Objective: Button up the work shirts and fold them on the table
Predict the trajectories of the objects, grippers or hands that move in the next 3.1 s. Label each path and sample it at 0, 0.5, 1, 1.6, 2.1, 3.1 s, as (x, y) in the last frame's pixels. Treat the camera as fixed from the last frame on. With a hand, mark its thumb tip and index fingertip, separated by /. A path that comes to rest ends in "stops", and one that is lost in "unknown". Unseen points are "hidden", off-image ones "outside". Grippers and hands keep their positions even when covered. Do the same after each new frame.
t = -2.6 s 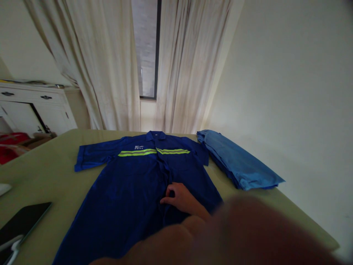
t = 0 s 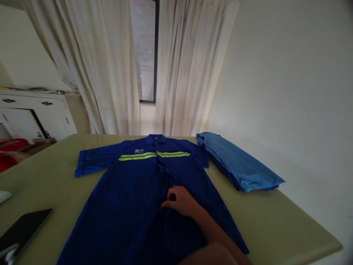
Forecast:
dark blue work shirt with reflective stripe: (153, 191) (155, 193) (157, 193) (156, 194) (157, 206) (159, 195)
right hand: (161, 207)/(167, 202) (167, 202)/(165, 199) (185, 177)/(182, 178) (168, 190)/(169, 189) (163, 181)/(165, 174) (171, 179)/(164, 172)

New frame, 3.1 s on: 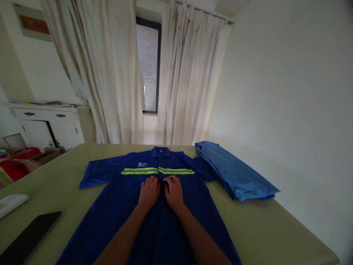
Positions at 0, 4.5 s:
left hand: (158, 183)/(158, 184) (164, 178)/(163, 178)

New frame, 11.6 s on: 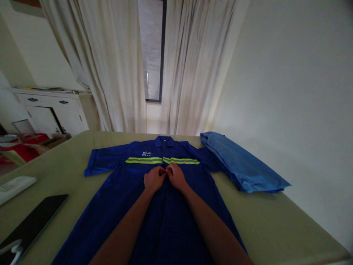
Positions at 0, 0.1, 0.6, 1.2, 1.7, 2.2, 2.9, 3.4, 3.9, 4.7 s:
right hand: (167, 170)/(166, 171) (168, 170)/(166, 171) (167, 169)/(166, 170) (168, 171)/(165, 172) (168, 169)/(167, 169) (168, 169)/(167, 170) (166, 170)/(165, 170) (166, 171)/(165, 171) (166, 169)/(165, 170) (170, 164)/(170, 163)

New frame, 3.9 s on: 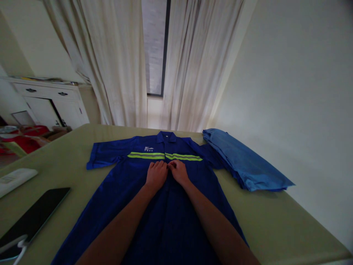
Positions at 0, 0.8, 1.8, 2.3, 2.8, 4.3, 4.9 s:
left hand: (167, 168)/(167, 169) (167, 167)/(170, 162) (164, 174)/(166, 169) (164, 181)/(165, 181) (164, 181)/(166, 183) (165, 179)/(165, 176) (163, 180)/(166, 178)
right hand: (169, 165)/(168, 166) (173, 160)/(173, 159) (179, 180)/(174, 178) (171, 178)/(170, 178) (169, 179)/(168, 180) (168, 181)/(166, 180) (167, 177)/(167, 177)

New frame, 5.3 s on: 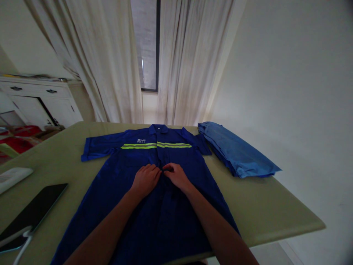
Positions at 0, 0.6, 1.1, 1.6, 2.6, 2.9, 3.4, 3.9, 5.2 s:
dark blue work shirt with reflective stripe: (153, 180) (153, 170) stops
left hand: (160, 172)/(159, 175) (159, 157)/(160, 154) (161, 184)/(162, 182) (162, 183)/(164, 177) (158, 183)/(162, 181) (161, 182)/(162, 184) (159, 186)/(159, 184) (160, 184)/(162, 184) (159, 183)/(161, 183)
right hand: (165, 172)/(163, 169) (161, 178)/(169, 175) (166, 177)/(167, 175) (168, 178)/(167, 178) (164, 177)/(169, 182) (161, 183)/(166, 181) (165, 181)/(166, 179) (167, 180)/(168, 178) (168, 182)/(164, 181)

